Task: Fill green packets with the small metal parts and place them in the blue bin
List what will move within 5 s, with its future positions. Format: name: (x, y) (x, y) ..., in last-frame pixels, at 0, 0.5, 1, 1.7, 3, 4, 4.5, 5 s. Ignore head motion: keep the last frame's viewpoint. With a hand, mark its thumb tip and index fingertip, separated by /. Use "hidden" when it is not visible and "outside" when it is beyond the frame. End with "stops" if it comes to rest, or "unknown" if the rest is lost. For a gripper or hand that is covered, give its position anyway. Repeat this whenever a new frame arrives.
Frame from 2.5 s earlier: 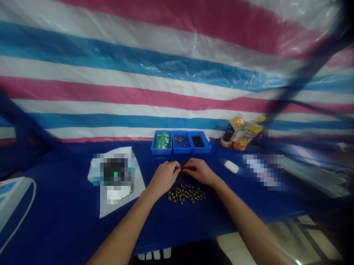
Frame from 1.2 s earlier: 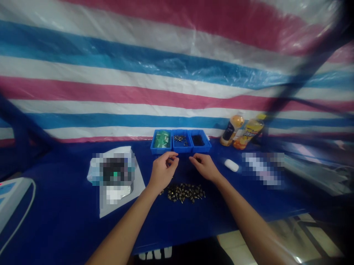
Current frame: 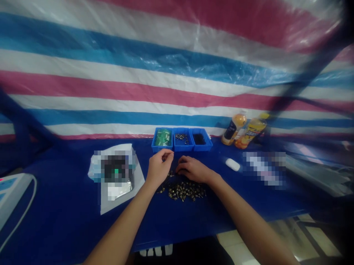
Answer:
left hand: (172, 154)/(174, 154) (176, 158)/(178, 158) (184, 166)/(186, 161) (180, 162)/(181, 161) (184, 164)/(183, 164) (168, 152)/(169, 152) (170, 154)/(172, 154) (175, 163)/(178, 161)
right hand: (180, 173)/(177, 173) (190, 163)/(191, 162) (187, 162)/(184, 162) (191, 160)/(194, 163) (188, 161)/(188, 165) (182, 172)/(176, 169) (173, 178)/(166, 177) (181, 169)/(177, 167)

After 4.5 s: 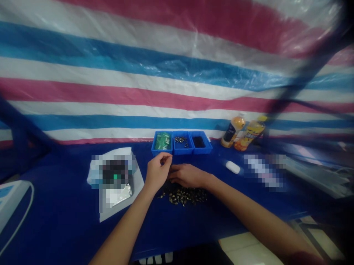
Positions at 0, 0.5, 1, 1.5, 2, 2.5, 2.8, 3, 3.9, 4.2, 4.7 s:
left hand: (171, 158)/(172, 158) (176, 167)/(178, 165) (181, 174)/(182, 168) (181, 173)/(183, 172) (180, 173)/(182, 173) (179, 174)/(181, 173) (180, 174)/(181, 174) (180, 175)/(181, 174) (179, 171)/(182, 169) (180, 168)/(182, 165) (181, 169)/(184, 165)
right hand: (174, 182)/(167, 181) (181, 172)/(177, 171) (190, 163)/(185, 164) (188, 166)/(186, 166) (190, 159)/(193, 165) (186, 171)/(182, 168) (183, 175)/(180, 173) (184, 172)/(182, 173) (188, 161)/(187, 157) (184, 167)/(182, 168) (184, 167)/(183, 169)

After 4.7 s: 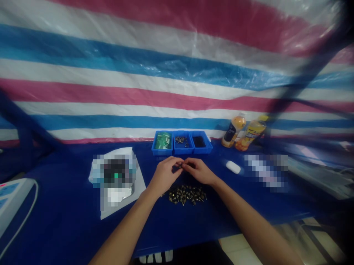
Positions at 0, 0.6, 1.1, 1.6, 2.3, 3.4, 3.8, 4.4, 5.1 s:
left hand: (181, 168)/(184, 164) (181, 165)/(183, 162) (177, 165)/(180, 162) (177, 164)/(180, 162) (176, 164)/(179, 162) (178, 174)/(181, 171) stops
right hand: (184, 166)/(182, 169) (191, 155)/(190, 152) (184, 175)/(182, 175) (179, 187)/(174, 185) (179, 179)/(176, 178) (183, 171)/(180, 172) (186, 169)/(182, 169) (189, 162)/(190, 164) (192, 158)/(192, 155)

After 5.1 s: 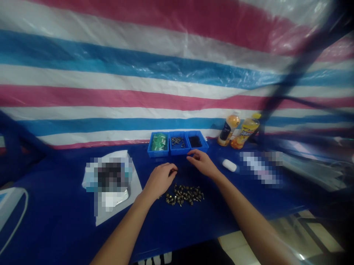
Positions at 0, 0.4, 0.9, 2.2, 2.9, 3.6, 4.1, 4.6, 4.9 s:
small metal part: hidden hidden hidden hidden hidden (180, 166) (176, 160) hidden hidden
left hand: (175, 172)/(178, 172) (177, 166)/(176, 165) (178, 165)/(177, 163) (176, 176)/(178, 175) (175, 173)/(177, 175) (178, 168)/(180, 166) (176, 162)/(176, 160) (177, 170)/(176, 167) (175, 175)/(176, 173)
right hand: (188, 158)/(188, 156) (179, 172)/(178, 168) (181, 167)/(180, 163) (186, 167)/(182, 167) (187, 160)/(192, 167) (184, 169)/(179, 166) (189, 159)/(192, 165) (195, 152)/(194, 151) (185, 168)/(184, 165)

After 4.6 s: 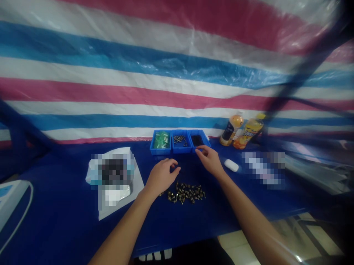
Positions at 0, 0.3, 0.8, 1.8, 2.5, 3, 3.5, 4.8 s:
left hand: (178, 168)/(178, 166) (177, 173)/(178, 171) (174, 172)/(178, 171) (174, 172)/(178, 173) (174, 172)/(178, 173) (174, 172)/(178, 173) (175, 171)/(179, 172) (179, 177)/(180, 179)
right hand: (197, 151)/(197, 150) (187, 166)/(186, 164) (187, 167)/(182, 166) (190, 163)/(183, 158) (187, 161)/(181, 160) (196, 150)/(199, 154) (185, 169)/(182, 165) (192, 155)/(193, 158)

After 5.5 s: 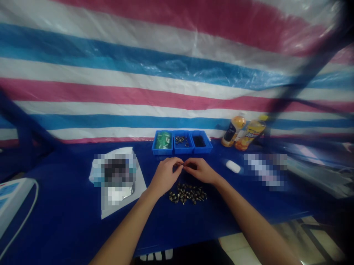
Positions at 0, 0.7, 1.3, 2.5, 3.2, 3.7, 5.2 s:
left hand: (181, 167)/(184, 165) (180, 169)/(182, 156) (182, 165)/(182, 155) (170, 153)/(172, 155) (169, 154)/(171, 155) (171, 154)/(172, 156) (180, 167)/(181, 165)
right hand: (185, 169)/(183, 169) (185, 168)/(182, 167) (186, 165)/(183, 166) (179, 180)/(174, 179) (173, 185)/(160, 190) (181, 178)/(173, 176) (182, 167)/(181, 166)

